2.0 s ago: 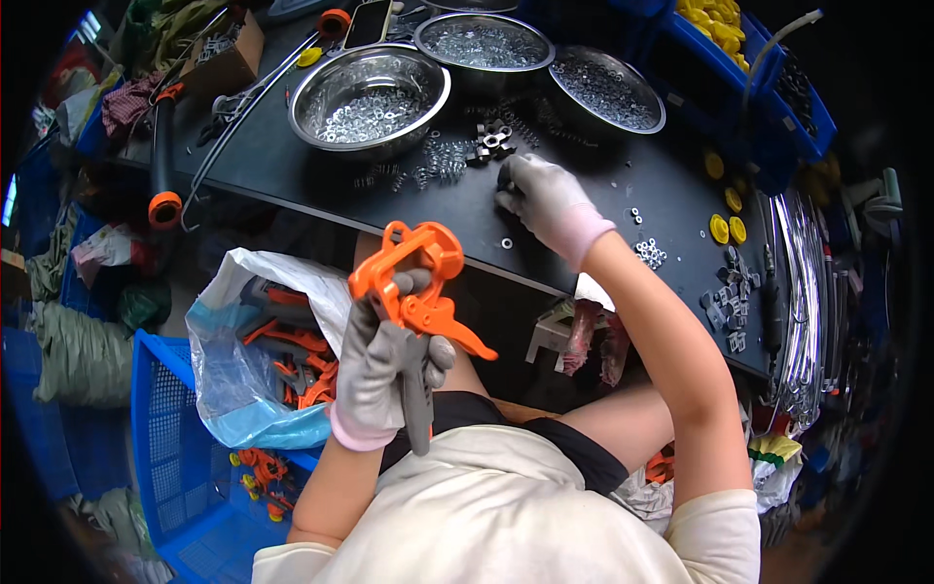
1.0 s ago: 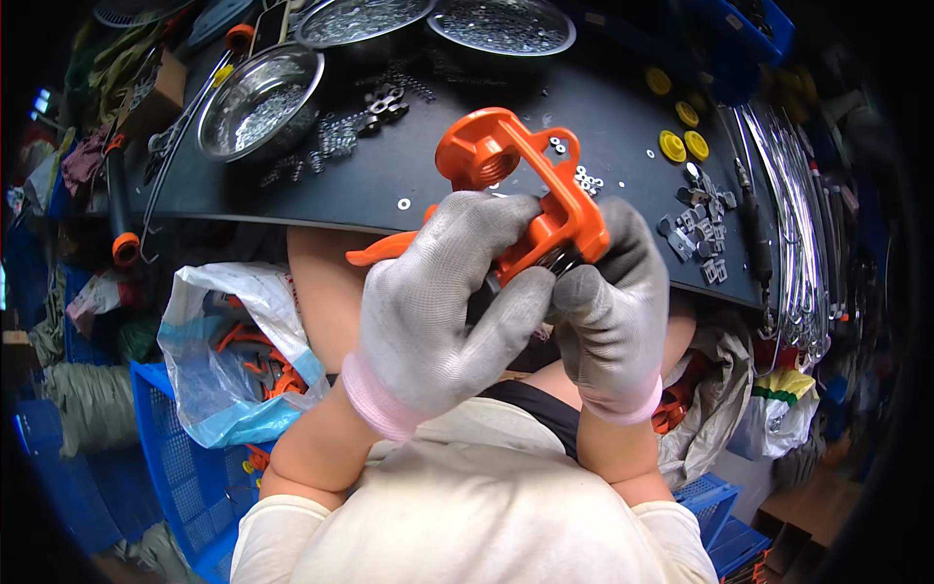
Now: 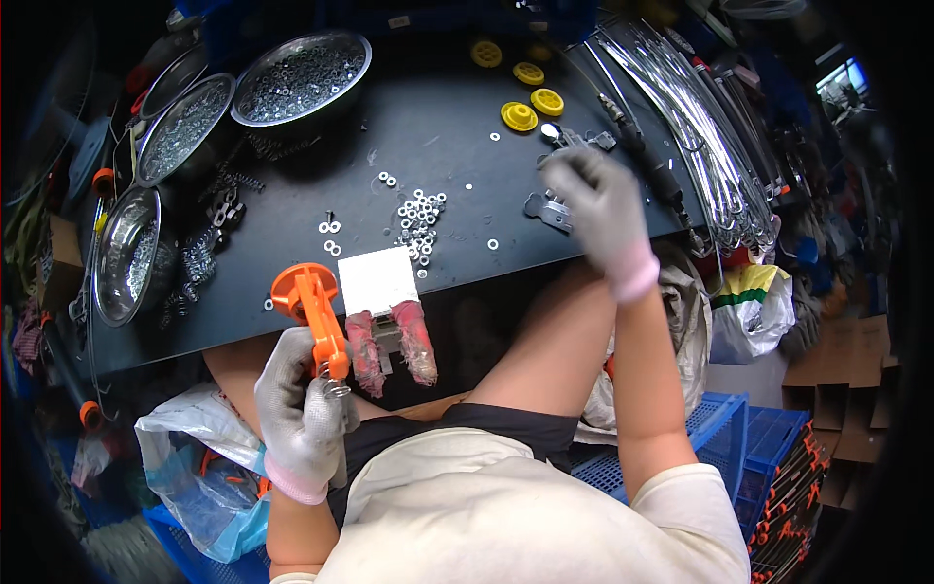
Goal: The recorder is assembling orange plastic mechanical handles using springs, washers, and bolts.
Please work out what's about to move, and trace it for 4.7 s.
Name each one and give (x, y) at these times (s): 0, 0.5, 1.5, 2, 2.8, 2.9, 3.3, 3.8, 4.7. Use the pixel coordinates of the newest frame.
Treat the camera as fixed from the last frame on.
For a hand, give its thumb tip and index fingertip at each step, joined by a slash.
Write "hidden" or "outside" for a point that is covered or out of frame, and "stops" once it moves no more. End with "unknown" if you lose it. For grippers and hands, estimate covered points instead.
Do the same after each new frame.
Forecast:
orange caulking gun handle: (320, 333) (316, 330) (304, 319) (303, 306) (314, 299) (308, 298) (257, 244) (272, 264) (280, 271)
steel coil spring: (336, 387) (331, 385) (322, 365) (333, 344) (311, 331) (303, 346) (274, 278) (305, 276) (306, 297)
metal release plate: hidden hidden (486, 249) (350, 351) (352, 341) (360, 335) (332, 266) (353, 267) (362, 275)
left hand: (331, 369)/(340, 339) (324, 367)/(332, 349) (310, 354)/(324, 329) (310, 339)/(319, 313) (330, 344)/(334, 321) (324, 336)/(333, 314) (283, 272)/(276, 256) (290, 297)/(287, 283) (296, 312)/(308, 296)
right hand: (550, 182)/(548, 175) (556, 138)/(573, 120) (502, 228)/(466, 211) (345, 355)/(345, 323) (353, 348)/(340, 326) (352, 343)/(338, 319) (278, 292)/(288, 245) (305, 273)/(314, 273) (348, 300)/(342, 301)

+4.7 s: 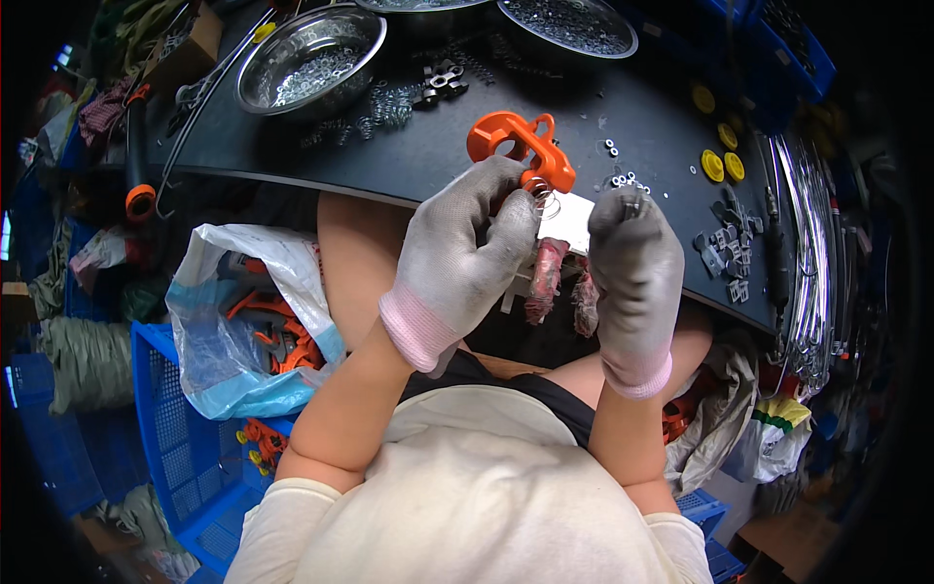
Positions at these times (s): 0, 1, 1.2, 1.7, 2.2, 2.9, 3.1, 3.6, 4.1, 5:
orange caulking gun handle: (528, 158) (476, 176) (398, 230) (368, 236) (409, 214) (510, 249) (442, 243) (495, 207) (554, 196) (563, 251)
metal release plate: (632, 207) (493, 237) (424, 279) (386, 278) (425, 251) (506, 306) (446, 292) (496, 256) (561, 247) (563, 317)
hooked steel rod: hidden hidden hidden hidden hidden hidden hidden hidden (775, 401) (636, 156)
left hand: (529, 202)/(534, 196) (500, 269)/(486, 188) (444, 307)/(413, 236) (408, 301)/(377, 243) (433, 275)/(399, 206) (483, 309)/(504, 198) (448, 310)/(440, 218) (490, 275)/(492, 182) (557, 277)/(544, 176) (543, 324)/(583, 242)
right hand: (610, 219)/(589, 218) (514, 212)/(502, 236) (447, 181)/(462, 197) (489, 116)/(517, 114) (486, 174)/(468, 148) (724, 238)/(761, 208) (808, 297)/(821, 302) (814, 331)/(816, 334) (765, 428)/(764, 418) (589, 286)/(579, 267)

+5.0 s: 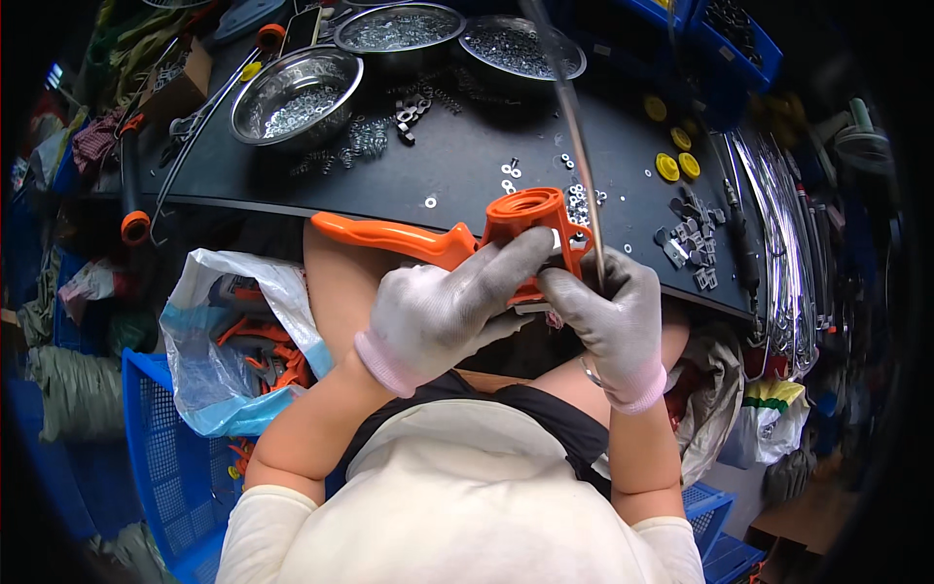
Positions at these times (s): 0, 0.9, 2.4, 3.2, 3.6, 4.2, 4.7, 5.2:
orange caulking gun handle: (525, 248) (433, 214) (384, 178) (394, 193) (410, 211) (608, 87) (569, 229) (532, 340)
metal release plate: (531, 307) (453, 259) (400, 214) (409, 229) (427, 246) hidden hidden hidden
small metal drive block: hidden (442, 215) (385, 176) (399, 198) (415, 213) hidden hidden hidden
hooked steel rod: (581, 161) (620, 198) (500, 290) (500, 301) (505, 309) (600, 387) (573, 304) (556, 297)
left hand: (515, 320)/(539, 234) (457, 283)/(429, 189) (401, 242)/(376, 168) (409, 252)/(384, 185) (430, 268)/(410, 194) (479, 302)/(564, 196) (666, 124)/(675, 162) (544, 280)/(545, 274)
right hand: (551, 276)/(542, 263) (641, 362)/(622, 304) (592, 407)/(576, 366) (569, 408)/(566, 368) (578, 386)/(576, 343) (633, 199)/(582, 204) (584, 229)/(561, 220) (642, 418)/(649, 414)

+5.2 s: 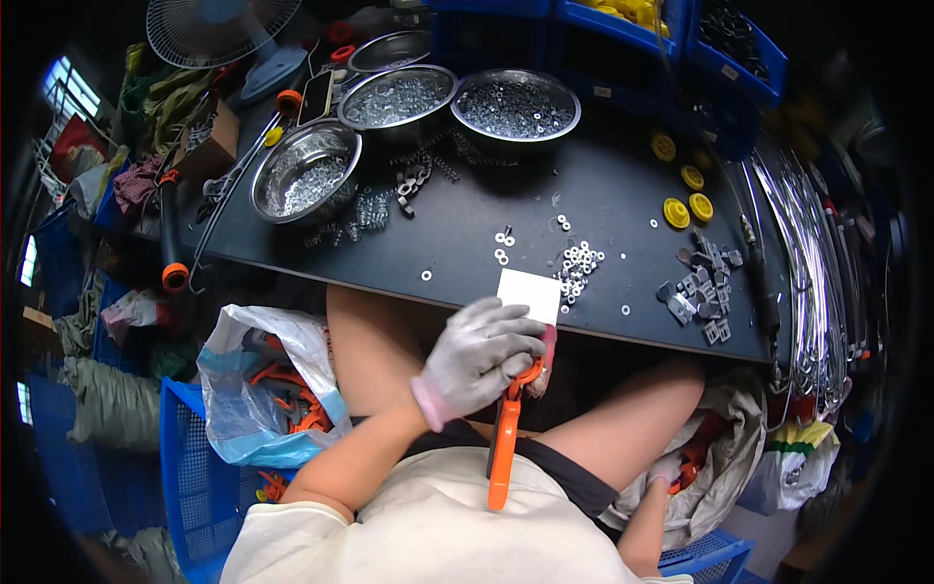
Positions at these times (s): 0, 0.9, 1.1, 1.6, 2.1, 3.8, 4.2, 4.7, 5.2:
orange caulking gun handle: (511, 401) (507, 390) (510, 394) (506, 392) (503, 409) (508, 397) (513, 382) (508, 405) (503, 397)
hooked steel rod: (511, 372) (512, 356) (512, 363) (527, 341) (517, 357) (512, 363) (518, 357) (512, 364) (506, 369)
round orange cap: hidden (659, 194) (581, 139) (636, 169) (553, 416) (520, 367) (522, 360) (520, 369) (510, 372)
left hand: (522, 345)/(526, 337) (515, 357)/(516, 343) (513, 363)/(511, 345) (530, 353)/(528, 340) (525, 404)/(511, 317) (531, 384)/(513, 328) (533, 399)/(515, 321) (546, 405)/(522, 330) (537, 401)/(511, 335)
right hand: (669, 456)/(676, 451) (652, 166)/(646, 149) (579, 130)/(575, 114) (623, 143)/(629, 135) (541, 389)/(530, 376) (691, 31)/(716, 13) (689, 38)/outside (690, 28)/outside (693, 32)/(699, 2)

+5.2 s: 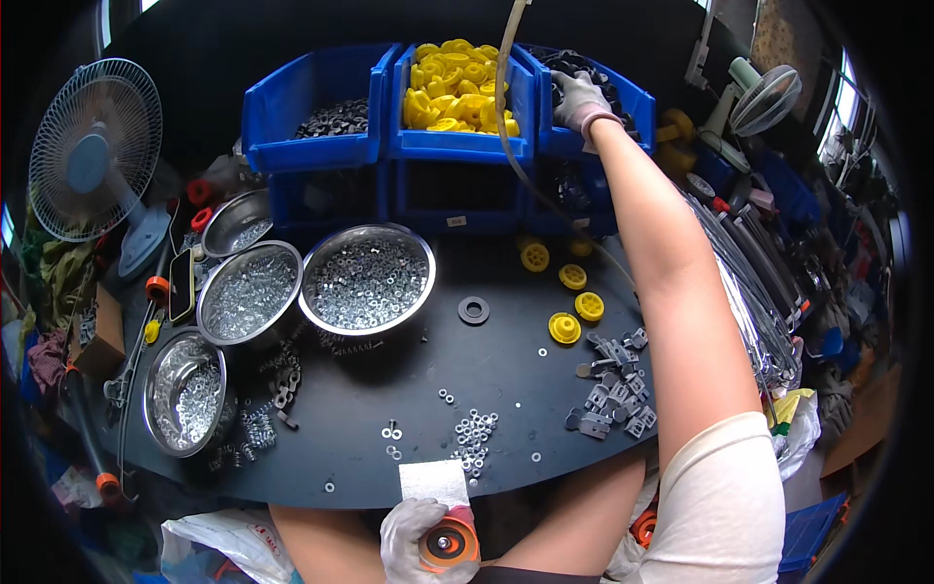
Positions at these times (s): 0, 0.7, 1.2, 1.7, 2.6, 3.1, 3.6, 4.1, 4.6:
orange caulking gun handle: (450, 566) (450, 580) (455, 576) (451, 569) (455, 582) (456, 582) (457, 578) outside outside
handful of black plastic flanges: hidden (592, 68) (496, 356) (516, 375) stops
handful of black plastic flanges: hidden hidden hidden hidden hidden (596, 112) (447, 366) (463, 375) (463, 375)
left hand: (484, 558)/(436, 514) (473, 549)/(434, 512) (475, 539)/(435, 505) (471, 541)/(427, 509) (477, 554)/(427, 515) (474, 550)/(430, 513) (479, 542)/(436, 509) (483, 545)/(443, 513) (491, 560)/(439, 511)
right hand: (554, 112)/(556, 74) (574, 80)/(575, 63) (498, 378)/(487, 326) (551, 112)/(587, 83) (559, 98)/(564, 75) (575, 90)/(568, 82) (474, 387)/(448, 366) (436, 196)/(443, 189) (439, 180)/(447, 176)

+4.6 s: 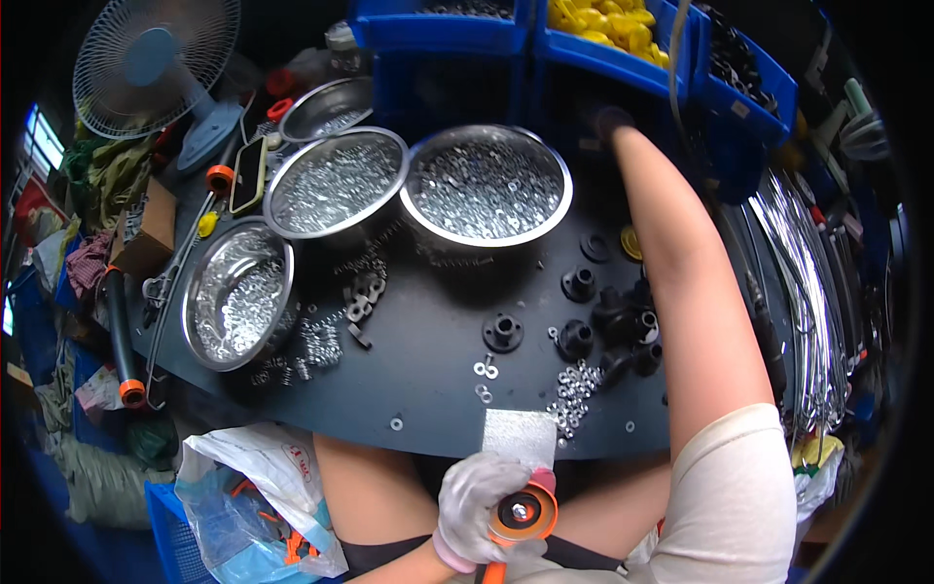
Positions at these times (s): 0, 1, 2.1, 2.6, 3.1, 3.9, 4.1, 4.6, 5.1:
orange caulking gun handle: (499, 562) (508, 565) (509, 558) (513, 543) (495, 552) (492, 556) (492, 555) (502, 556) (503, 555)
hooked steel rod: (520, 511) (529, 516) (534, 506) (531, 494) (531, 501) (530, 499) (534, 497) hidden hidden
round orange cap: (522, 512) (530, 519) (538, 505) (533, 491) (539, 499) (534, 498) (540, 496) (551, 500) (557, 499)
black rubber washer: (518, 511) (528, 515) (533, 505) (530, 492) (533, 501) (530, 498) (535, 496) hidden hidden
handful of black rubber washers: hidden hidden (631, 181) (622, 247) stops
black plastic flange: hidden hidden hidden hidden (635, 400) (641, 377) (648, 450) (521, 528) (524, 525)
left hand: (564, 543)/(535, 477) (558, 554)/(533, 482) (560, 523)/(539, 475) (551, 512)/(528, 464) (554, 523)/(542, 468) (547, 528)/(537, 462) (547, 529)/(540, 459) (567, 526)/(554, 464) (570, 528)/(557, 461)
right hand: (593, 100)/(599, 99) (596, 104)/(594, 91) (627, 205)/(626, 166) (690, 274)/(683, 258) outside/(485, 578) (648, 373)/(649, 348) (646, 443)/(642, 425) (578, 521)/(551, 511) (587, 533)/(551, 521)

